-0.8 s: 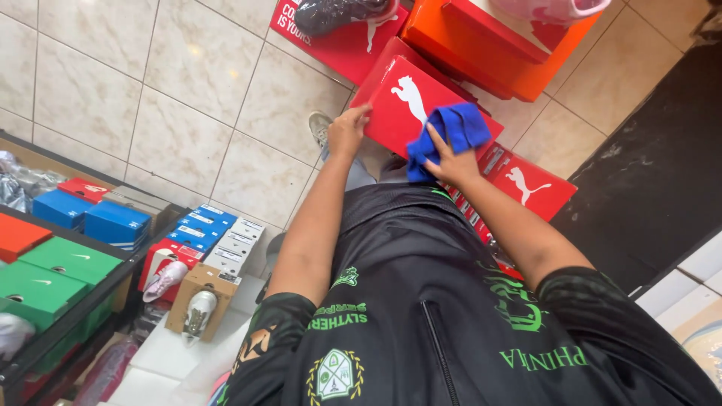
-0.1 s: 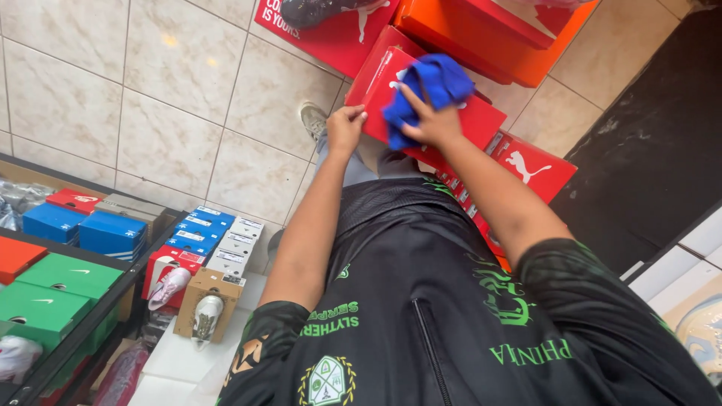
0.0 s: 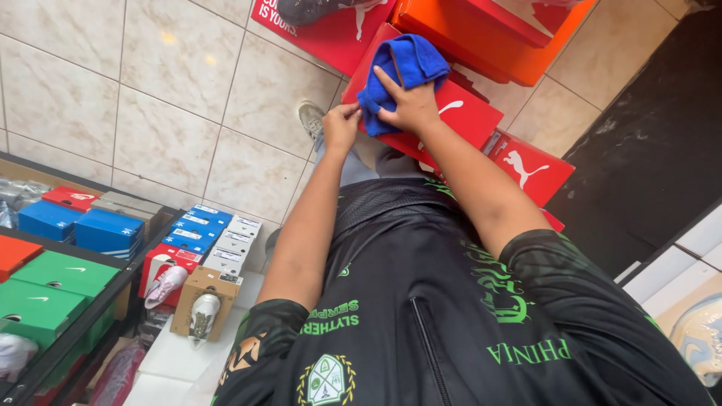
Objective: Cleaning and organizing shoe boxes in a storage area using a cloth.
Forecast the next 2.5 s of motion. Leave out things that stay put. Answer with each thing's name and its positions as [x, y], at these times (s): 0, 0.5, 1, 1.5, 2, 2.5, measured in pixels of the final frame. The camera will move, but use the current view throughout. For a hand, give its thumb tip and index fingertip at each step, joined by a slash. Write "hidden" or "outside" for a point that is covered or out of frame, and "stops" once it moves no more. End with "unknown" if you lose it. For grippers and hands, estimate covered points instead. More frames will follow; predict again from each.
blue cloth: [400, 74] [422, 93] [456, 129] [472, 139] [402, 83] [383, 70]
red Puma shoe box with large white logo: [426, 111] [422, 107] [422, 110] [427, 115] [413, 123] [414, 130]
left hand: [361, 111]/[360, 104] [360, 109]/[360, 102] [361, 113]/[363, 105] [362, 116]/[364, 105] [378, 121]/[357, 91] [380, 125]/[362, 93]
right hand: [378, 108]/[379, 70] [401, 131]/[394, 93] [430, 160]/[423, 126] [443, 171]/[438, 135] [400, 78]/[398, 58] [377, 66]/[378, 50]

